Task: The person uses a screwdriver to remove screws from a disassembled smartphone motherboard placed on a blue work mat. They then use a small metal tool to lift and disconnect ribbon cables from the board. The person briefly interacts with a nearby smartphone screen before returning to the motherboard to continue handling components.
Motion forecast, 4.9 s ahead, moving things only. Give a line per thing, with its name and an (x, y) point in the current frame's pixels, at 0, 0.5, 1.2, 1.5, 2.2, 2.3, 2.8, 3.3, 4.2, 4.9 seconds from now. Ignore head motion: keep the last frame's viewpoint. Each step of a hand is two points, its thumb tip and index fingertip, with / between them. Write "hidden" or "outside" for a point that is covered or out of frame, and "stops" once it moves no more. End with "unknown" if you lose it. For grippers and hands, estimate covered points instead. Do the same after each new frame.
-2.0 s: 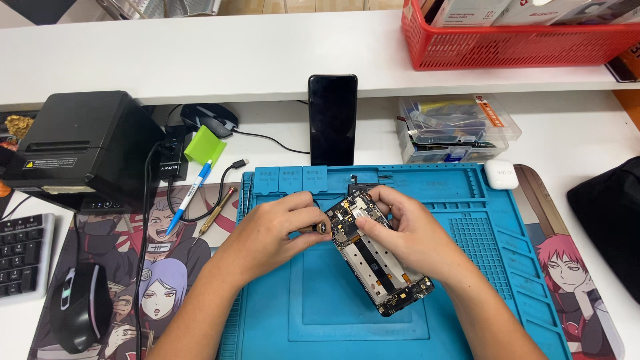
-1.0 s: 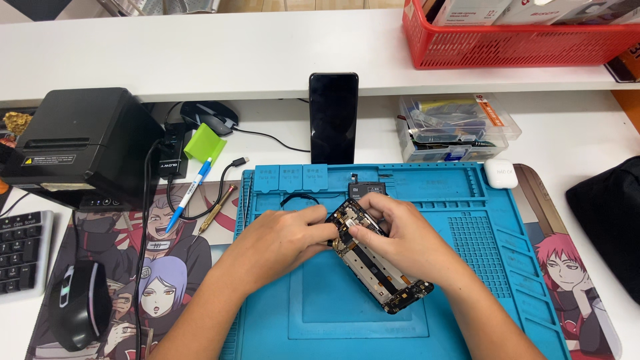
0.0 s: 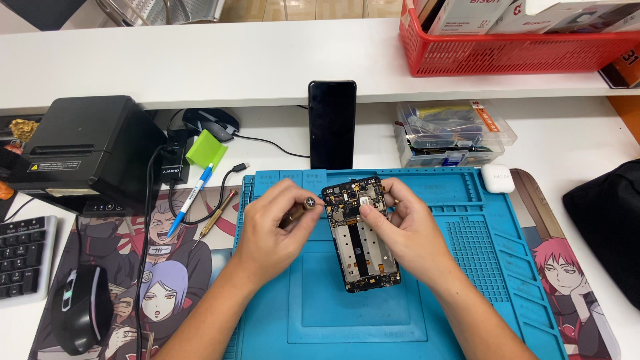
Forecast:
disassembled smartphone with exposed motherboard: (361, 234) (362, 238) (364, 231) (364, 233) (362, 229) (360, 230) (355, 236) (356, 236) (362, 252) (363, 252)
brass precision screwdriver: (297, 212) (273, 203) (304, 241) (306, 242) (272, 239) (268, 213) (301, 209) (290, 208) hidden hidden
left hand: (317, 203)/(320, 207) (284, 190)/(284, 198) (334, 226)/(320, 231) (333, 235)/(318, 234) (298, 219)/(301, 232) (285, 195)/(299, 221) (325, 203)/(326, 212) (309, 197)/(316, 198) (336, 226)/(330, 236) (339, 240)/(336, 233)
right hand: (367, 207)/(365, 199) (361, 206)/(357, 195) (376, 194)/(369, 183) (374, 195)/(370, 188) (376, 192)/(371, 180) (370, 201)/(371, 186) (360, 206)/(362, 191) (357, 207)/(357, 194) (352, 220)/(361, 215) (356, 218)/(361, 211)

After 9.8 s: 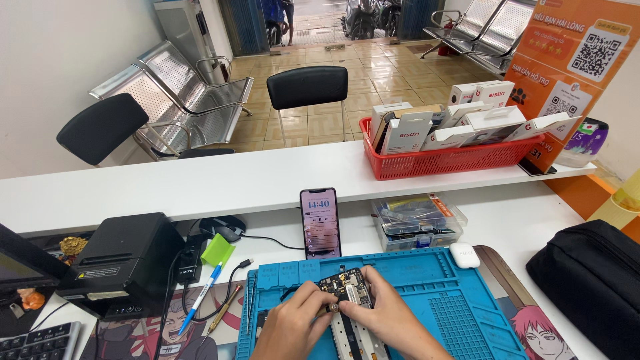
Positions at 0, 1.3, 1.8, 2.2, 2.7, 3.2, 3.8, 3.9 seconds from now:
disassembled smartphone with exposed motherboard: (353, 320) (374, 301) (378, 295) stops
brass precision screwdriver: (327, 309) (314, 270) (311, 276) (310, 276) (310, 277) (297, 267) stops
left hand: (330, 315)/(333, 302) (302, 268)/(315, 252) (293, 280)/(312, 257) (291, 279)/(310, 257) (290, 282)/(307, 272) (288, 273)/(294, 262) (285, 273)/(290, 265) (285, 273)/(290, 265)
right hand: (341, 300)/(347, 289) (371, 268)/(371, 257) (377, 265)/(378, 254) stops

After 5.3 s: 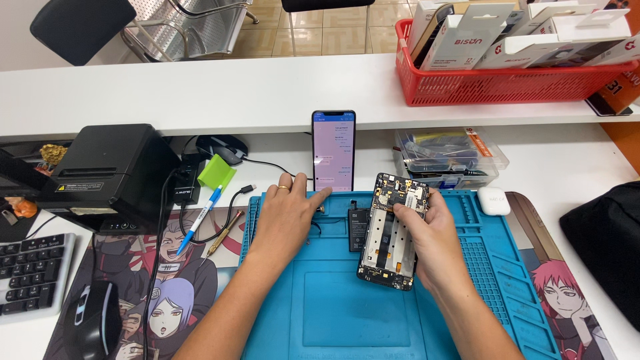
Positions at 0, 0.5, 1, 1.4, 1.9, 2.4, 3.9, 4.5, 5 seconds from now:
brass precision screwdriver: (319, 210) (326, 211) (324, 210) (323, 207) (334, 205) (322, 207) (334, 206) (335, 206) (337, 202)
left hand: (310, 201)/(326, 193) (318, 202)/(333, 194) (315, 200)/(331, 191) (312, 198)/(328, 185) (326, 194)/(343, 177) (309, 197)/(327, 184) (324, 195)/(345, 179) (325, 195)/(340, 181) (328, 191)/(348, 171)

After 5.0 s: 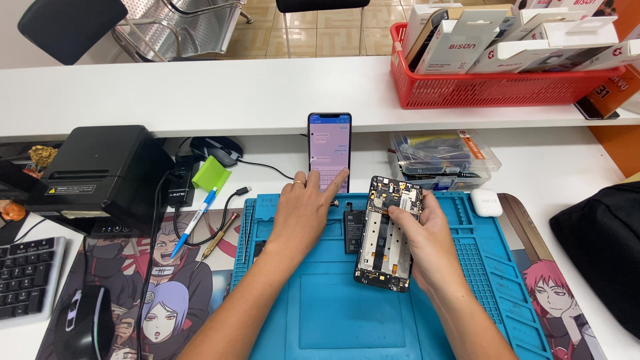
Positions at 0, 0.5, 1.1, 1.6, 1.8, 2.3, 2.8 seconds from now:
disassembled smartphone with exposed motherboard: (388, 234) (389, 235) (357, 243) (345, 302) stops
brass precision screwdriver: (333, 204) (334, 209) (313, 240) (318, 270) (320, 262) (315, 232) (319, 248)
left hand: (324, 193)/(344, 173) (323, 199)/(341, 183) (330, 242)/(336, 241) (321, 290)/(326, 276) (325, 272)/(334, 265) (329, 226)/(332, 243) (333, 250)/(339, 250)
right hand: (388, 209)/(395, 187) (388, 208)/(395, 187) (366, 225)/(371, 210) (366, 237)/(356, 235) (367, 237)/(360, 238) (367, 243)/(360, 240) (385, 216)/(378, 213)

